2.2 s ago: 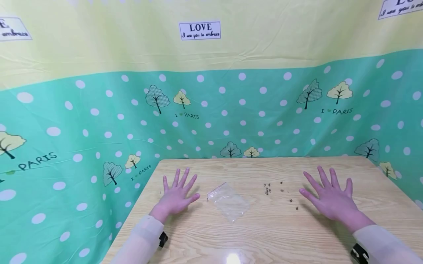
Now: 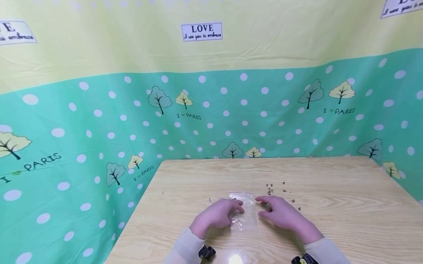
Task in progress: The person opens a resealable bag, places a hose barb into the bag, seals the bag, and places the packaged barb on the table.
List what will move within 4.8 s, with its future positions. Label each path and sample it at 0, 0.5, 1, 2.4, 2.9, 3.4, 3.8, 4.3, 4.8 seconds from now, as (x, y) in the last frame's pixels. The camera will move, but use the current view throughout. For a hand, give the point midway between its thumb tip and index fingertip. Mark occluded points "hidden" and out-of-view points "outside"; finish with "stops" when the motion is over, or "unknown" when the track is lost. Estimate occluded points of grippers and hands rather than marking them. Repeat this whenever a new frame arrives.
left hand: (234, 220) (243, 223) (245, 225) (242, 219) (237, 218) (248, 214) (248, 216) (251, 214) (251, 214)
right hand: (255, 209) (258, 211) (259, 212) (261, 219) (258, 219) (258, 220) (257, 213) (256, 214) (255, 218)

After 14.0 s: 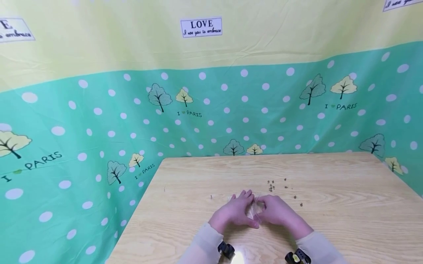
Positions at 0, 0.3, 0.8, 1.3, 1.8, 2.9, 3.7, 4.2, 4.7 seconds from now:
right hand: (253, 213) (254, 215) (253, 213) (253, 217) (257, 213) (256, 214) (282, 206) (302, 208) (300, 207)

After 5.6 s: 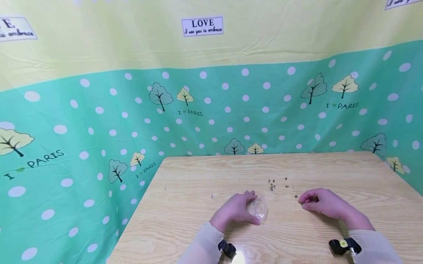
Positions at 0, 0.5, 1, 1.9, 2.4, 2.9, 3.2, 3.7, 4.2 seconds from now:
small metal hose barb: (302, 204) (302, 204) (302, 204) (302, 204) (299, 202) (288, 200) (279, 200) (271, 200) (268, 199)
right hand: (301, 207) (302, 206) (302, 206) (302, 206) (299, 205) (288, 203) (278, 203) (271, 202) (268, 202)

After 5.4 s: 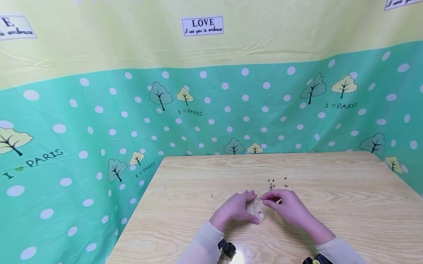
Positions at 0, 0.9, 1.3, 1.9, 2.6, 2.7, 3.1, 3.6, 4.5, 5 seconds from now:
right hand: (261, 202) (263, 200) (271, 195) (295, 194) (296, 198) (295, 199) (295, 200) (296, 201) (294, 195) (289, 194)

